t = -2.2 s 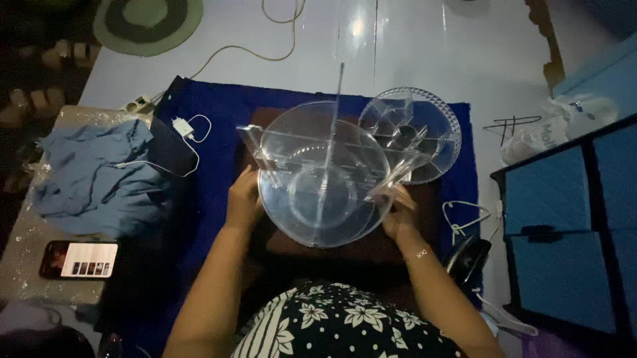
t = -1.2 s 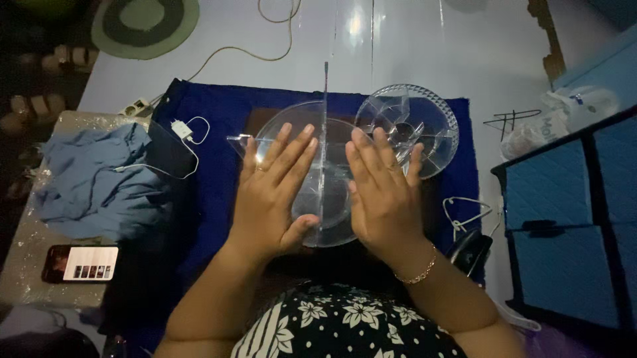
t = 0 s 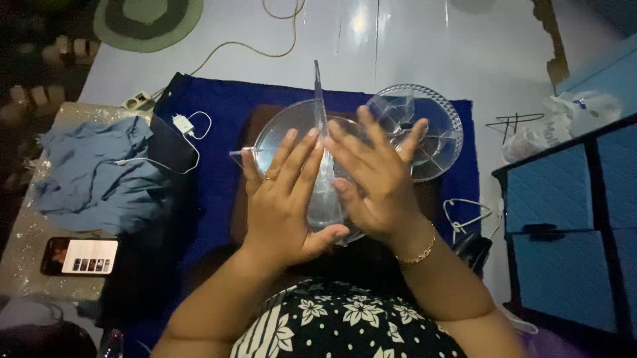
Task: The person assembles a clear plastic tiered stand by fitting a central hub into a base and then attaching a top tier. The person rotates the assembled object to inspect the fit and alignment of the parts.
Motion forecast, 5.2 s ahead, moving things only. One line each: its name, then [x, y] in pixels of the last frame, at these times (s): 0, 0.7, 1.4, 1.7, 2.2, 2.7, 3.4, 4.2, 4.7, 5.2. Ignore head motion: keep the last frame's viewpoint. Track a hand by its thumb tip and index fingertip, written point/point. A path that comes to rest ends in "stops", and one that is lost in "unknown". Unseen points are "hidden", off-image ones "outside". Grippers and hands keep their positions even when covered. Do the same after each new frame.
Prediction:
clear round compartment tray with faceted rim: [414, 131] [409, 132] [476, 110] [493, 69] [333, 121] [325, 142] [325, 142] [317, 142] [326, 140] [330, 139]
left hand: [348, 230]/[315, 145] [279, 233]/[275, 202] [246, 230]/[240, 213] [262, 228]/[248, 210] [270, 225]/[252, 206] [267, 223]/[250, 199] [315, 272]/[300, 263] [351, 240]/[337, 187] [348, 241]/[338, 195] [347, 244]/[340, 197]
right hand: [338, 175]/[330, 138] [447, 152]/[462, 152] [524, 146]/[531, 133] [566, 114]/[570, 79] [449, 138]/[439, 86] [428, 147]/[421, 97] [441, 146]/[429, 105] [394, 212]/[407, 141] [402, 212]/[408, 144] [405, 214]/[412, 141]

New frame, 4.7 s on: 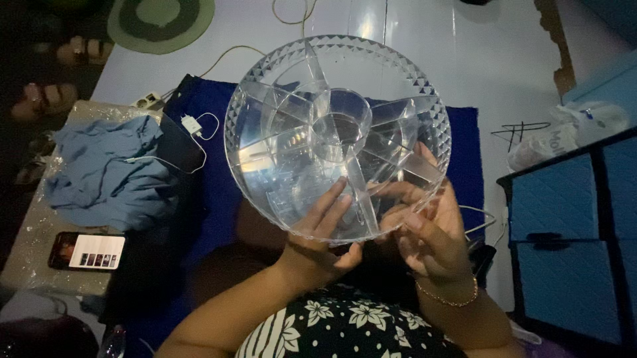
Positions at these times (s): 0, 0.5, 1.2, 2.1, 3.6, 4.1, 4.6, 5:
left hand: [353, 242]/[345, 195] [353, 244]/[347, 197] [350, 244]/[345, 195] [302, 227]/[294, 203] [345, 241]/[369, 221] [342, 247]/[365, 228] [346, 250]/[348, 237] [326, 244]/[323, 241]
right hand: [410, 213]/[417, 147] [413, 216]/[422, 145] [406, 219]/[415, 150] [416, 215]/[439, 193] [369, 236]/[372, 226] [368, 238]/[373, 227] [356, 239]/[355, 228] [387, 212]/[395, 203]

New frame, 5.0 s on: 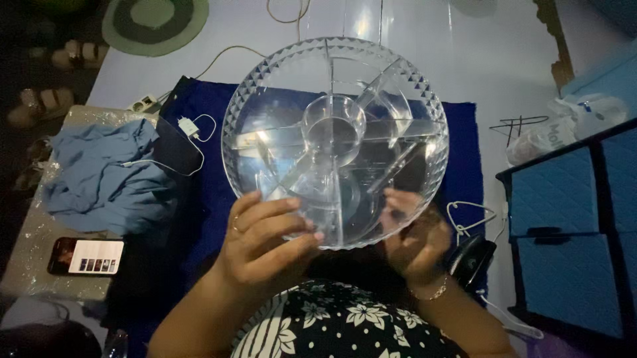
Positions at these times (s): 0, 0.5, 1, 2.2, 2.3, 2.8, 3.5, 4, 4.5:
left hand: [323, 242]/[320, 239] [261, 209]/[266, 195] [303, 260]/[300, 220] [187, 186]/[156, 178] [191, 184]/[173, 182] [343, 255]/[349, 238] [341, 248]/[356, 243] [343, 249]/[357, 243] [361, 256]/[373, 229]
right hand: [385, 209]/[393, 199] [408, 195]/[424, 175] [364, 229]/[380, 214] [366, 225]/[391, 211] [365, 225]/[385, 212] [366, 227]/[372, 222] [370, 229]/[371, 224] [367, 226]/[378, 216] [371, 229]/[376, 217]

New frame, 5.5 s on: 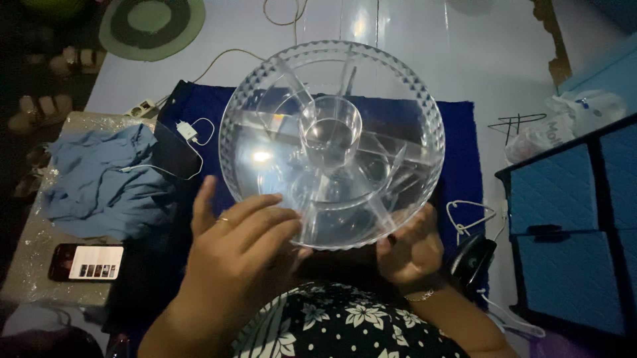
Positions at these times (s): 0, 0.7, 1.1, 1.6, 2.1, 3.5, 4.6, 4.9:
left hand: [307, 249]/[298, 226] [331, 265]/[346, 244] [345, 252]/[360, 230] [345, 252]/[359, 237] [299, 240]/[230, 137] [286, 235]/[260, 165] [308, 236]/[293, 170] [290, 214]/[280, 154]
right hand: [381, 231]/[387, 228] [360, 228]/[381, 214] [354, 235]/[372, 213] [357, 243]/[372, 212] [454, 209]/[463, 154] [444, 248]/[427, 177] [447, 223]/[426, 158] [418, 224]/[417, 168]

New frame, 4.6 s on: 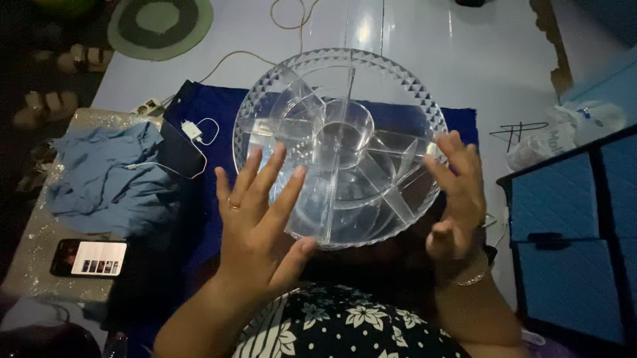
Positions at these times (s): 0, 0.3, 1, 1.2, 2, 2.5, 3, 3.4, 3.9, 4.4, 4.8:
clear plastic round stand base with upright dividers: [330, 183] [330, 184] [328, 181] [331, 183] [333, 175] [335, 163] [335, 164] [336, 160] [349, 154] [347, 158] [344, 160]
clear round compartment tray with faceted rim: [340, 148] [341, 148] [338, 140] [343, 143] [342, 133] [348, 113] [347, 116] [352, 110] [375, 109] [369, 115] [361, 114]
left hand: [311, 237]/[298, 172] [294, 216]/[285, 156] [323, 239]/[294, 178] [324, 233]/[319, 185] [325, 222]/[324, 171] [345, 210]/[344, 167] [317, 234]/[255, 173] [318, 230]/[280, 175] [322, 219]/[286, 164] [304, 199]/[298, 177] [298, 189]/[290, 165]
right hand: [449, 226]/[429, 163] [420, 228]/[419, 172] [438, 224]/[435, 222] [374, 238]/[364, 229] [369, 221]/[357, 209] [379, 204]/[366, 190] [363, 225]/[397, 183] [338, 229]/[364, 188] [345, 215]/[368, 180] [353, 218]/[359, 206] [348, 235]/[353, 214]

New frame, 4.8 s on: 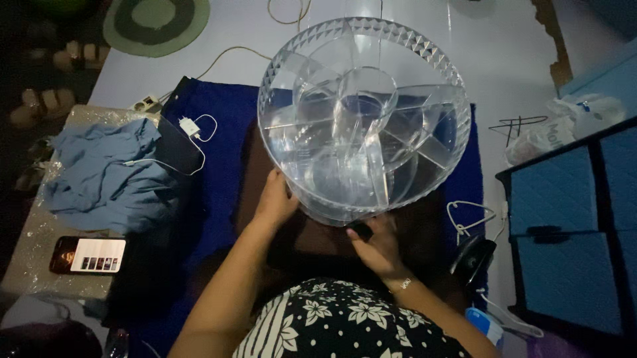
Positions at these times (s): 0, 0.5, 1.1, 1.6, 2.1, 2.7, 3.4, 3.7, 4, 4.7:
clear round compartment tray with faceted rim: [364, 113] [369, 116] [377, 112] [373, 110] [371, 109] [359, 112] [368, 115] [372, 127] [375, 128] [377, 131]
left hand: [300, 187]/[292, 164] [355, 233]/[337, 189] [346, 215]/[343, 163] [339, 217]/[338, 159] [350, 218]/[344, 162] [260, 190]/[244, 155] [305, 202]/[298, 194] [305, 202]/[302, 193] [300, 201]/[297, 193] [305, 194]/[302, 179]
right hand: [350, 235]/[355, 213] [420, 195]/[407, 175] [379, 211]/[385, 188] [375, 215]/[381, 198] [388, 207]/[380, 184] [348, 244]/[365, 200] [363, 218]/[368, 210] [354, 213]/[359, 206] [357, 215]/[362, 208] [357, 222]/[361, 214]

